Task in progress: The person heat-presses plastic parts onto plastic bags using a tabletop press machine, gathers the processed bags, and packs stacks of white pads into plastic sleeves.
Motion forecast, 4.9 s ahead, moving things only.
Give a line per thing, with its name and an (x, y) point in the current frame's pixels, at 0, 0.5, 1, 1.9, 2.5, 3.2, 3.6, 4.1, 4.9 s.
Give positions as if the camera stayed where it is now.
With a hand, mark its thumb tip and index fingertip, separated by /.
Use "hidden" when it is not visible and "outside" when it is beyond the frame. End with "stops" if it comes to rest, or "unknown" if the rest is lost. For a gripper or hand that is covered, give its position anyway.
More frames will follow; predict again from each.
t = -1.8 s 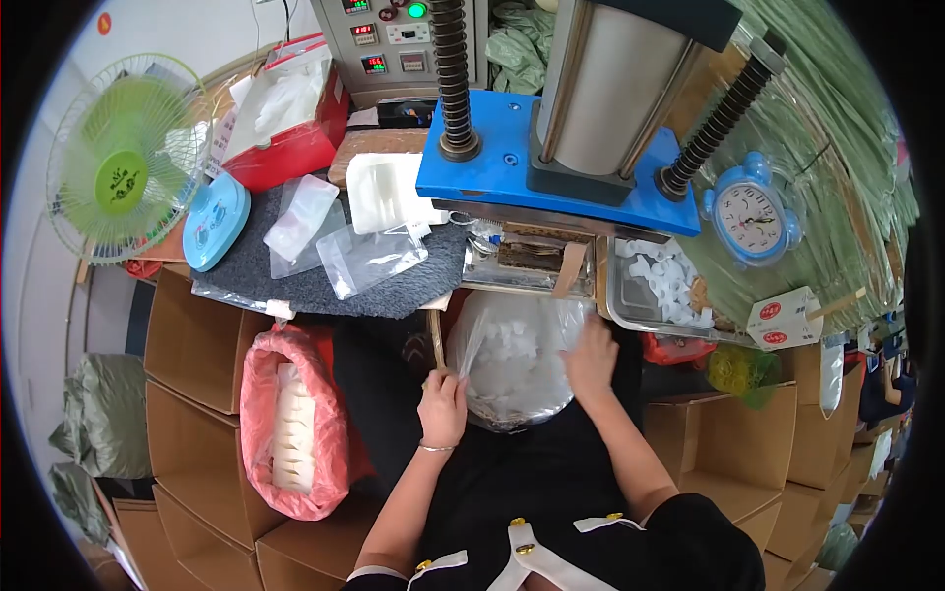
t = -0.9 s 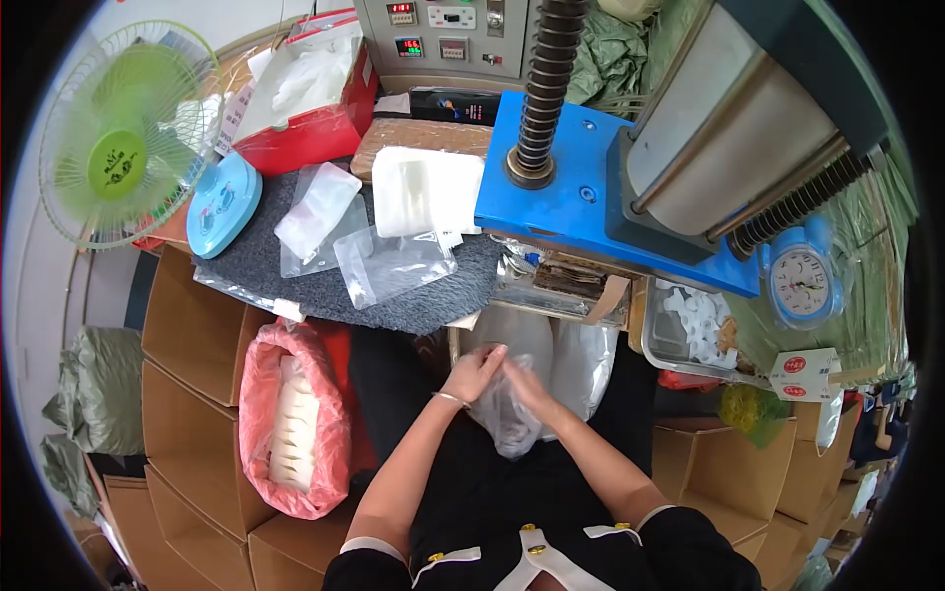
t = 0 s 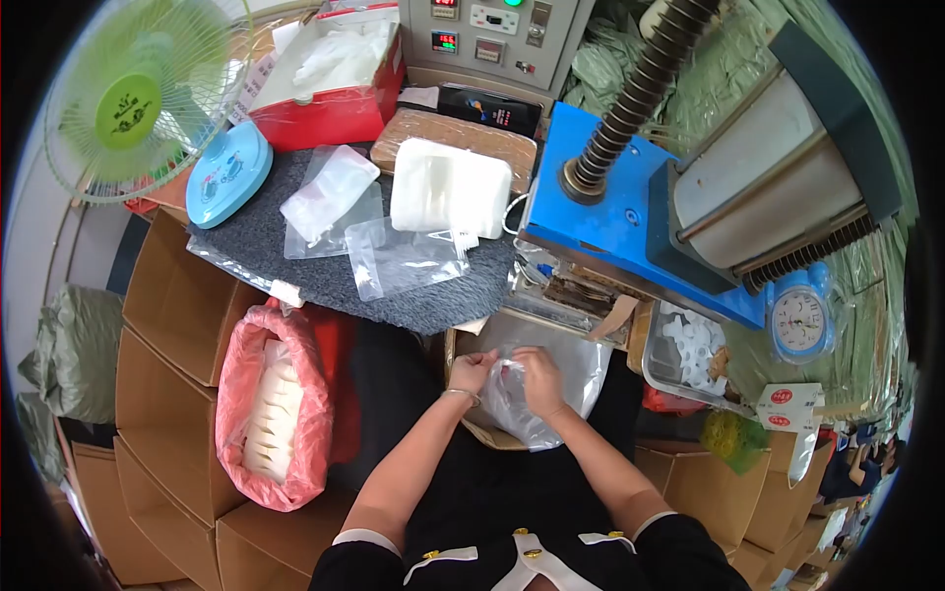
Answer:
large clear bag filled with pouches: (514, 393) (511, 392) (511, 390) (516, 370) (527, 427) hidden (174, 504) stops
large clear plastic liner bag: (582, 375) (582, 375) (582, 375) (582, 375) (582, 375) (582, 375) (582, 375) (561, 367) (543, 379)
left hand: (496, 355)/(498, 362) (506, 353)/(500, 353) (502, 355)/(498, 350) (499, 352)/(503, 363) (507, 515)/(498, 507) unknown
right hand: (512, 369)/(515, 367) (497, 363)/(495, 369) (513, 363)/(506, 361) (496, 401)/(494, 391) (525, 347)/(525, 341) (476, 435)/(466, 432) (514, 425)/(505, 420) (594, 343)/(593, 327) (621, 339)/(618, 331)

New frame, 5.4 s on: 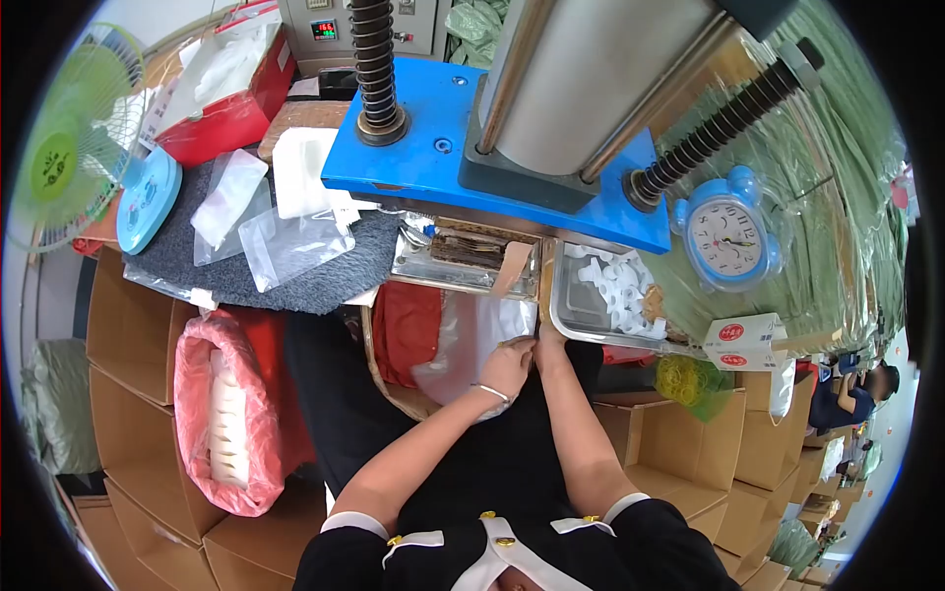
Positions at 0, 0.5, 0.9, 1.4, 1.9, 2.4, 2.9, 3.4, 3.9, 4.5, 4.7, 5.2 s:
large clear plastic liner bag: (475, 343) (486, 358) (497, 353) (459, 343) (452, 348) (459, 361) (445, 349) (457, 336) (429, 348) (441, 336) (434, 338) (445, 344)
thick white stack of pouches: (226, 368) (226, 368) (226, 368) (226, 368) (226, 368) (226, 368) (226, 368) (226, 368) (226, 368) (226, 367) (235, 372) (249, 443)
left hand: (531, 348)/(533, 339) (500, 324)/(505, 332) (480, 326)/(482, 331) (322, 335)/(329, 335) (395, 369)/(387, 368) (399, 422)/(376, 409) (371, 306)/(367, 305) (374, 301)/(364, 280) (240, 448)/(225, 434) (239, 350)/(233, 338) (235, 359)/(232, 345) (224, 442)/(231, 426)
right hand: (546, 298)/(548, 294) (515, 334)/(516, 334) (538, 327)/(538, 324) (582, 306)/(587, 298) (485, 383)/(481, 374) (521, 412)/(520, 401) (499, 395)/(483, 381) (358, 383)/(351, 358) (405, 380)/(398, 370) (427, 404)/(425, 389) (417, 408)/(417, 395) (300, 417)/(287, 403)

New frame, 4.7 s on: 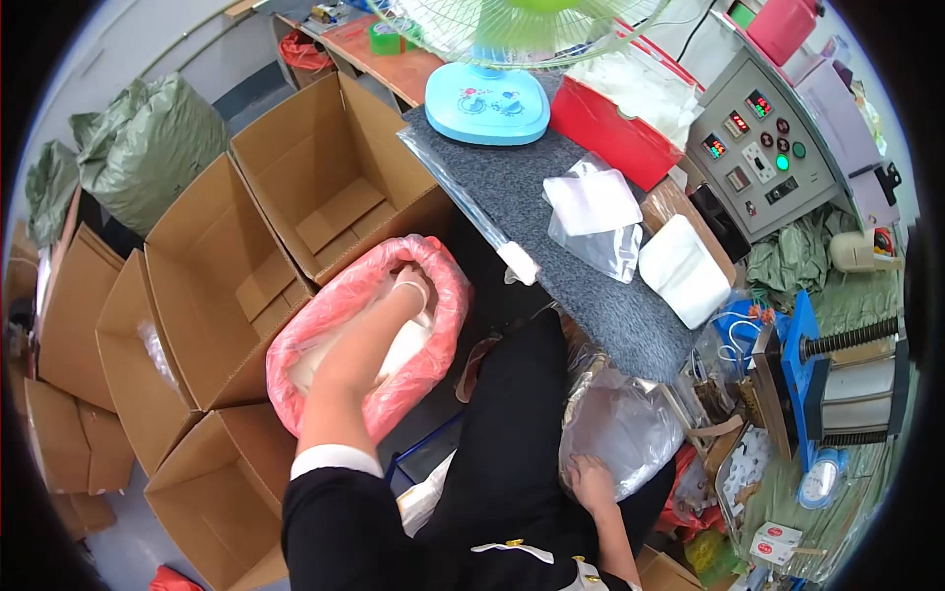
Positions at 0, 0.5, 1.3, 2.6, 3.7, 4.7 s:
large clear plastic liner bag: (623, 428) (630, 446) stops
thick white stack of pouches: (405, 310) (480, 432) (629, 515) (674, 305) stops
small pile of translucent pouches: (594, 208) (594, 208) (594, 208) (642, 224) (595, 191) (593, 192)
left hand: (422, 304)/(425, 287) (476, 423)/(476, 406) (617, 504)/(618, 474) (637, 266)/(674, 236) (609, 222)/(578, 156) (617, 211)/(597, 168)
right hand: (571, 469)/(575, 459) (597, 454)/(573, 430) (642, 529)/(636, 516) (623, 487)/(619, 486) unknown

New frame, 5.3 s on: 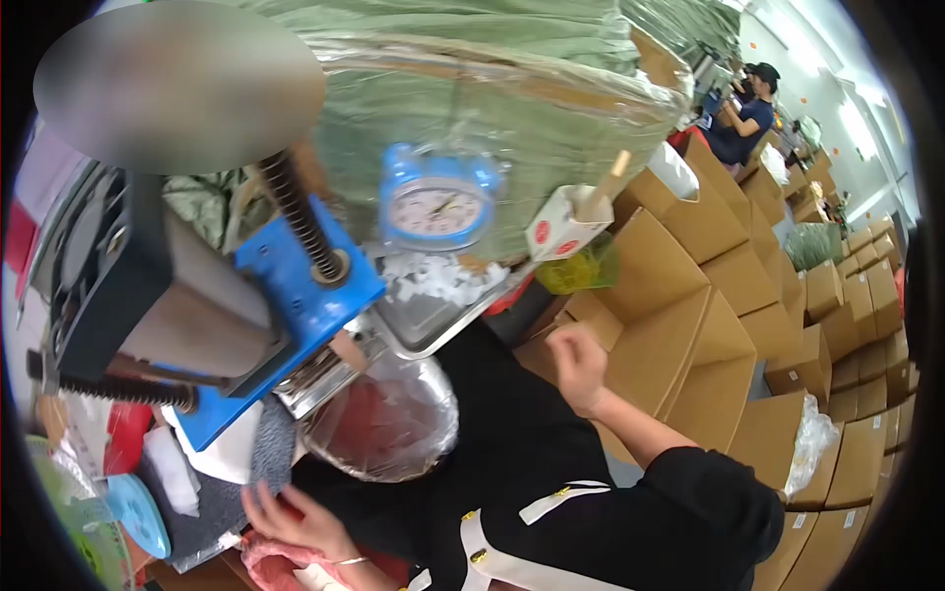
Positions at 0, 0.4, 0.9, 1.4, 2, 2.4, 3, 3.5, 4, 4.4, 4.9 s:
small clear plastic pouch: hidden hidden hidden (279, 453) (372, 419) (360, 395) (354, 403) hidden hidden hidden hidden
small clear plastic pouch: hidden hidden hidden hidden hidden hidden (274, 445) (363, 419) (359, 400) (350, 410) (350, 410)
small white plastic spout: hidden hidden hidden (408, 296) (348, 389) (319, 367) hidden hidden hidden hidden hidden
small white plastic spout: hidden hidden hidden hidden hidden hidden (410, 291) (338, 390) (320, 370) stops
left hand: (270, 490)/(245, 484) (308, 439)/(272, 433) (311, 442)/(273, 432) (301, 469)/(298, 467) (370, 423)/(374, 420) (329, 392)/(340, 396) (311, 449)/(281, 442) (357, 421)/(362, 428) (324, 384)/(336, 398) (198, 413)/(178, 398) (201, 388)/(184, 369)
right hand: (554, 335)/(557, 336) (594, 278)/(593, 272) (408, 310)/(400, 300) (409, 308)/(407, 291) (347, 386)/(338, 379) (375, 339)/(368, 333) (397, 305)/(391, 290) (342, 390)/(321, 386) (376, 331)/(370, 320) stops

